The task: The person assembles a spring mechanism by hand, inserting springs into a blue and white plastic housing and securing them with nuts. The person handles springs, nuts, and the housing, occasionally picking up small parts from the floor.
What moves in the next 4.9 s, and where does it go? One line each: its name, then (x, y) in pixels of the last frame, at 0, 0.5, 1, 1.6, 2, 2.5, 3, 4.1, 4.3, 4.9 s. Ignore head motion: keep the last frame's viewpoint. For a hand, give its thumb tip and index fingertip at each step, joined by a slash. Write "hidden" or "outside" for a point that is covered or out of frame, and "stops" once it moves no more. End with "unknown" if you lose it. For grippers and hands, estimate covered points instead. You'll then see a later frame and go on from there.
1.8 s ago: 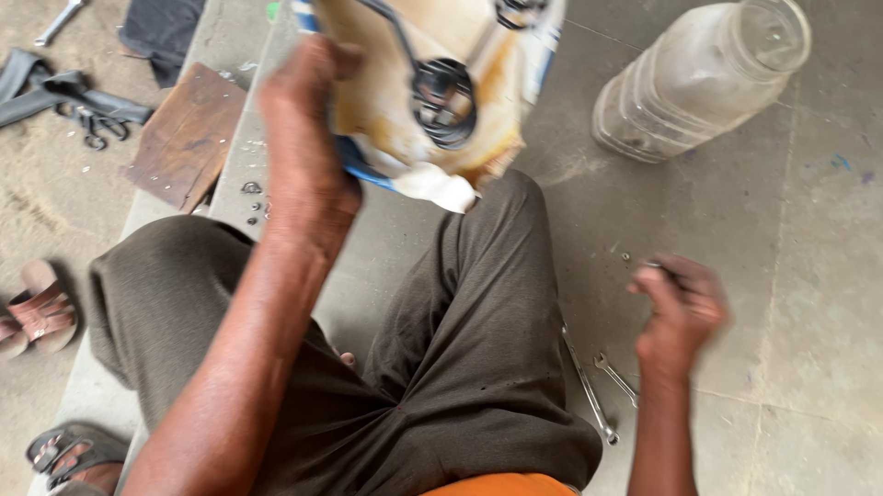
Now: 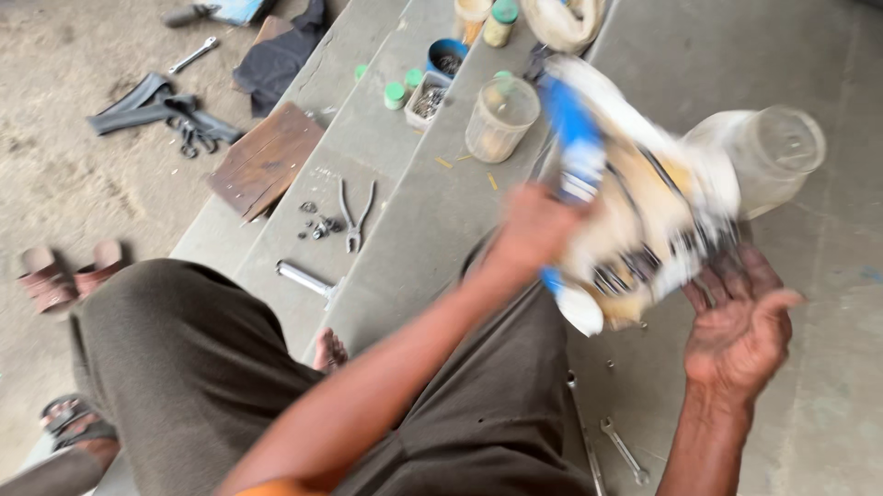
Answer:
blue and white bicycle saddle with springs: (632, 207) (658, 270) (620, 188) stops
rectangular plastic tub of nuts and bolts: (429, 101) (429, 101) (429, 101) (429, 101) (404, 28) (370, 15) (409, 75) (409, 83) stops
left hand: (577, 204)/(570, 199) (662, 263)/(643, 269) (374, 125)/(368, 119) (360, 166)/(359, 188) (359, 164)/(359, 184) (365, 166)/(364, 186) (362, 149)/(362, 174) (356, 145)/(358, 173) stops
right hand: (775, 293)/(742, 266) (711, 306)/(728, 291) (634, 184)/(638, 178) (405, 72)/(401, 83) (414, 103)/(419, 106) (380, 96)/(382, 95) (410, 134)/(409, 132) (408, 143)/(409, 143) (407, 140)/(407, 142) (406, 49)/(411, 47)

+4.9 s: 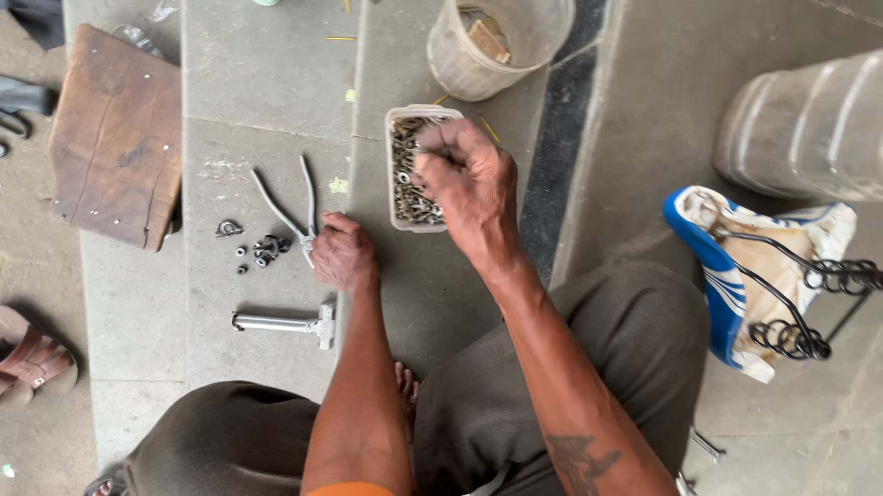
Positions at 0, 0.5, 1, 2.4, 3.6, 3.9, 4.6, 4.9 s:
blue and white bicycle saddle with springs: (763, 280) (763, 280) (763, 280) outside outside outside outside (861, 403)
small metal washer: hidden (782, 411) (750, 305) outside hidden hidden hidden hidden
left hand: (323, 214)/(339, 233) (276, 195)/(273, 210) (783, 316)/(765, 263) (853, 471)/(828, 429) (781, 461)/(784, 405) (774, 460)/(765, 394) (788, 484)/(767, 419) outside/(735, 445)
right hand: (416, 163)/(416, 148) (779, 420)/(792, 395) (751, 317)/(754, 310) outside outside outside outside outside

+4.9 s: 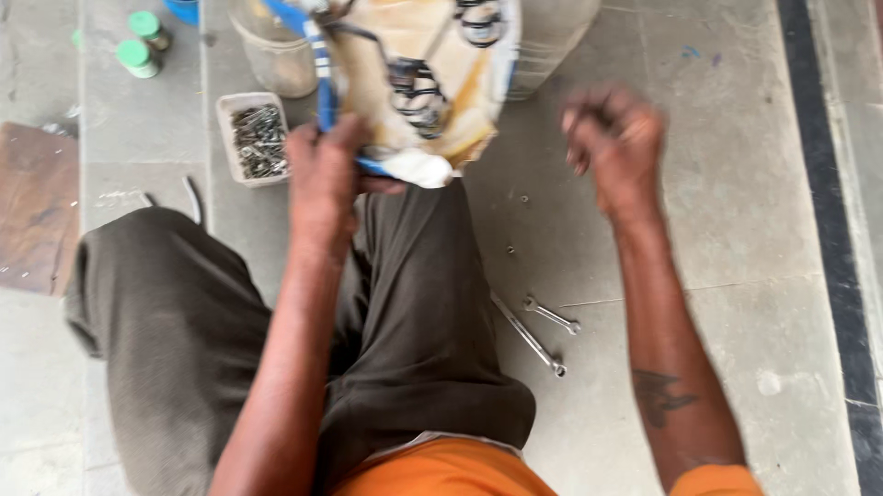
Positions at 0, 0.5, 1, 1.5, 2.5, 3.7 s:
blue and white bicycle saddle with springs: (411, 76) (397, 94) (448, 92) (445, 117) (447, 105) (452, 99)
small metal nut: (510, 249) (510, 249) (516, 229) (488, 146) hidden hidden
left hand: (356, 118)/(359, 129) (346, 121)/(356, 135) (394, 133)/(401, 149) (406, 143)/(411, 164) (451, 176)/(382, 120) (468, 199)/(472, 142)
right hand: (564, 133)/(561, 123) (526, 209)/(526, 200) (520, 227)/(521, 223) (487, 142)/(492, 135) (489, 162)/(492, 151) (495, 174)/(489, 152)

